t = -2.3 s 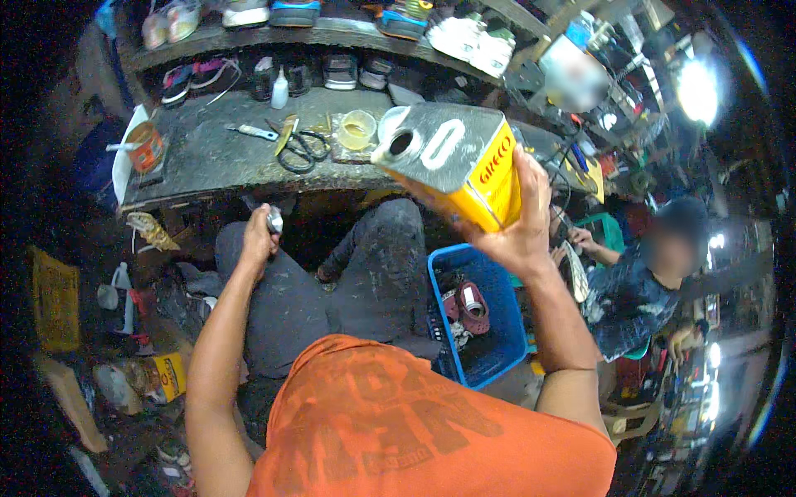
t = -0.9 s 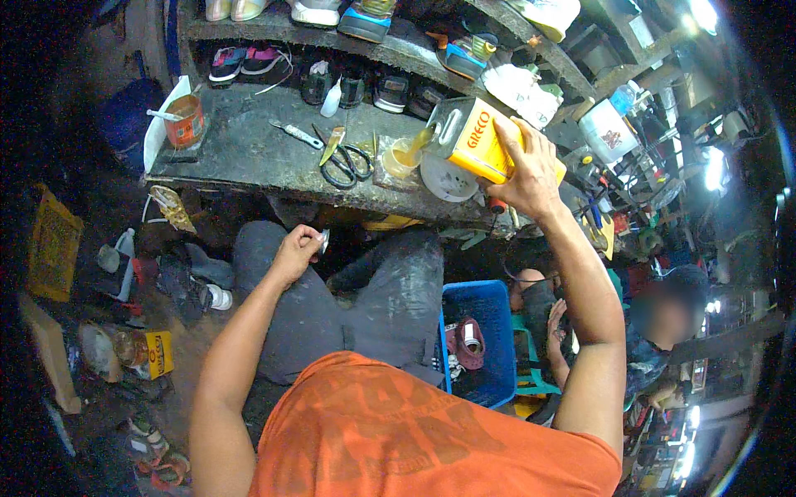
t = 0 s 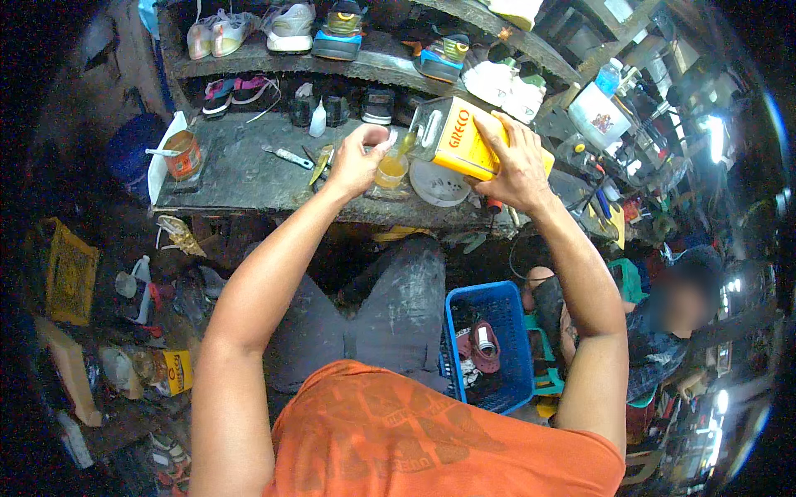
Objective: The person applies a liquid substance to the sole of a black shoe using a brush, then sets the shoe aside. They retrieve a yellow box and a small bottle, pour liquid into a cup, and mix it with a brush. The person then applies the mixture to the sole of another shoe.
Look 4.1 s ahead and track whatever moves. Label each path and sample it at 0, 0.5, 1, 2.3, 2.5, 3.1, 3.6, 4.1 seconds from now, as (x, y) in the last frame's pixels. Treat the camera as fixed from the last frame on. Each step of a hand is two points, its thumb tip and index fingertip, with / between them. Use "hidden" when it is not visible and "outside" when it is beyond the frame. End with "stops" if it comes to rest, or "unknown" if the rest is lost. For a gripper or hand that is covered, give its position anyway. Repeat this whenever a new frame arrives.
yellow Greco glue can: (475, 140) (472, 134) (497, 159) (197, 327) (185, 358) (218, 386) (228, 396) (228, 396)
small round metal cap: (391, 137) (398, 131) (372, 151) hidden hidden hidden (230, 411) (230, 411)
left hand: (387, 145)/(386, 136) (399, 138)/(401, 126) (370, 156)/(374, 143) (184, 377)/(146, 271) (181, 375)/(149, 327) (216, 378)/(200, 374) (173, 353)/(178, 364) (205, 425)/(202, 433)
right hand: (479, 178)/(475, 119) (481, 175)/(497, 114) (501, 184)/(550, 130) (296, 326)/(288, 235) (438, 248)/(456, 217) (459, 362)/(467, 350) (458, 346)/(450, 343) (456, 336)/(454, 325)

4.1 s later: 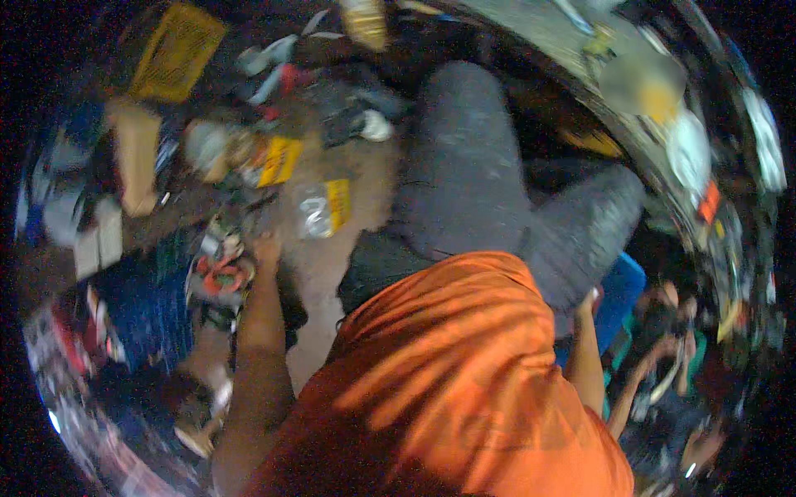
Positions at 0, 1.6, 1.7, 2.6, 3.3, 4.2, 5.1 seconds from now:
left hand: (279, 226)/(271, 232) (452, 92)/(451, 54) (453, 91)/(451, 52) (452, 67)/(446, 38) (460, 81)/(442, 45) (452, 72)/(436, 38) (488, 223)/(486, 203)
right hand: (575, 281)/(579, 270) (535, 306)/(536, 311) (534, 306)/(535, 310) (536, 302)/(537, 306) (538, 305)/(535, 311) (533, 309)/(531, 315) (551, 327)/(552, 331)

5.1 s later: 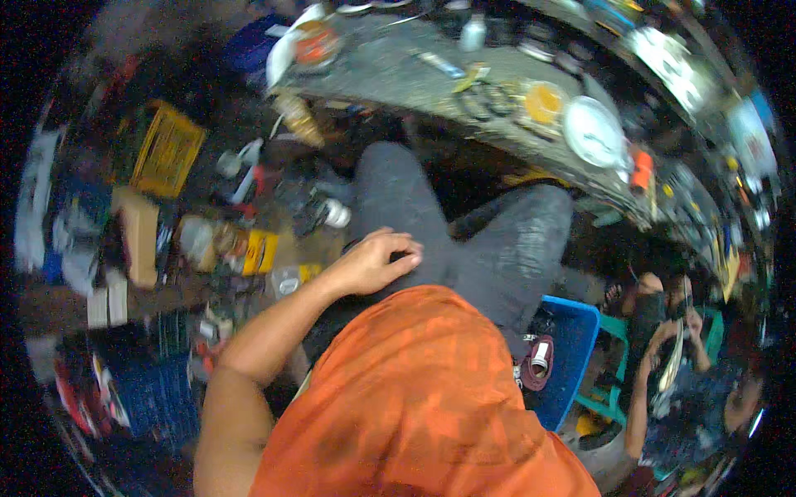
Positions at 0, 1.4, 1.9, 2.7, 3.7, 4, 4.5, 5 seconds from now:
left hand: (412, 264)/(412, 250) (303, 292)/(289, 284) (288, 274)/(280, 265) (285, 236)/(283, 228) (347, 242)/(343, 232) (353, 246)/(349, 236) (349, 256)/(343, 246) (344, 259)/(336, 250)
right hand: (540, 363)/(543, 367) (527, 246)/(560, 229) (453, 253)/(477, 225) (448, 253)/(465, 230) (467, 245)/(483, 233) (472, 248)/(488, 236) stops

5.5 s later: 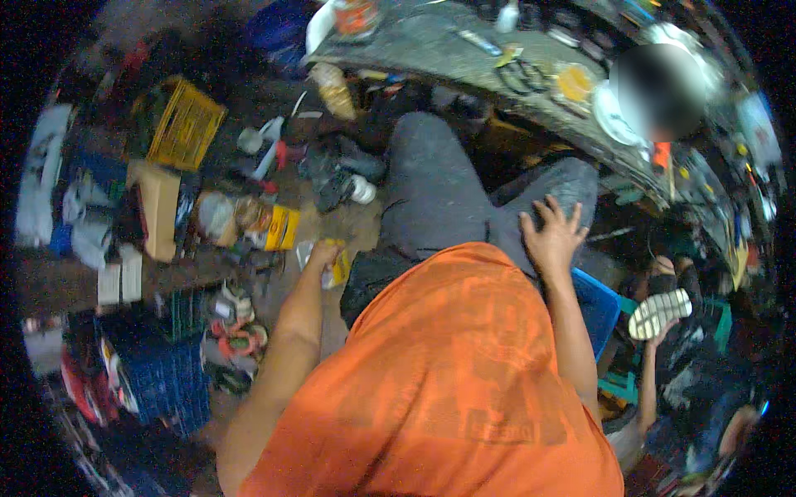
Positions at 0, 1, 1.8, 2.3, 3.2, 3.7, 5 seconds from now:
silver metal tin: hidden hidden hidden hidden hidden (768, 293) (674, 231)
left hand: (339, 245)/(326, 241) (335, 269)/(305, 258) (320, 248)/(310, 248) (327, 155)/(335, 156) (413, 187)/(419, 156) unknown
right hand: (523, 218)/(537, 205) (524, 222)/(539, 210) (524, 226)/(538, 211) (640, 268)/(642, 270) (690, 325)/(694, 325) (728, 335)/(730, 340) (660, 234)/(684, 236)

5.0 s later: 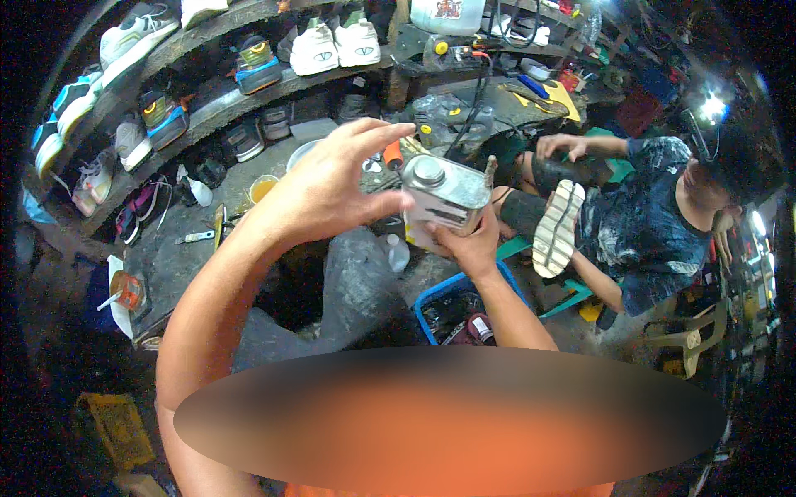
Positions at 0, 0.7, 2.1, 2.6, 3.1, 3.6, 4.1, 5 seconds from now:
silver metal tin: (442, 203) (365, 252) (299, 166) (317, 169) (303, 172) (307, 166) (309, 160) (443, 253)
small pin-like stopper: hidden hidden (213, 155) (176, 198) (188, 246) (198, 218) (224, 143) (415, 220)
left hand: (399, 203)/(399, 132) (382, 293)/(335, 250) (198, 109)/(192, 134) (175, 199)/(178, 207) (178, 248)/(179, 250) (188, 210)/(191, 208) (201, 143)/(206, 136) (412, 219)/(405, 208)
right hand: (428, 224)/(458, 191) (352, 308)/(378, 246) (289, 196)/(308, 136) (310, 181)/(322, 139) (290, 185)/(308, 140) (295, 180)/(312, 135) (303, 190)/(325, 132) (439, 276)/(461, 238)

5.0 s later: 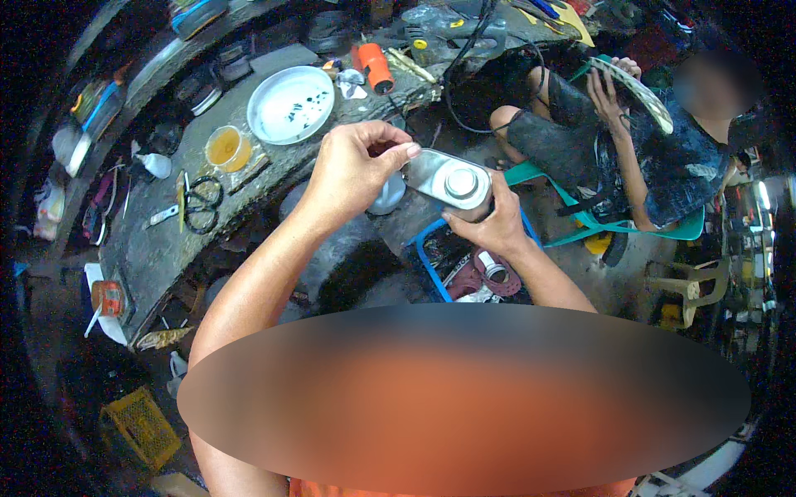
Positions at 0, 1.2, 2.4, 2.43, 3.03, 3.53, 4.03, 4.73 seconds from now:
silver metal tin: (450, 186) (439, 207) hidden hidden hidden hidden hidden hidden
small wooden-handled brush: hidden hidden (425, 26) (423, 22) (236, 119) (250, 131) (239, 134) (240, 131)
left hand: (413, 149)/(402, 135) (238, 335)/(233, 326) (232, 322)/(245, 326) (229, 322)/(241, 325) (262, 156)/(225, 127) (262, 166)/(230, 138) (262, 193)/(217, 129) (239, 191)/(202, 153)
right hand: (447, 214)/(472, 167) (424, 208)/(443, 219) (430, 33)/(447, 36) (430, 26)/(444, 28) (230, 108)/(241, 103) (238, 114)/(251, 111) (233, 109)/(243, 108) (232, 107)/(244, 101)

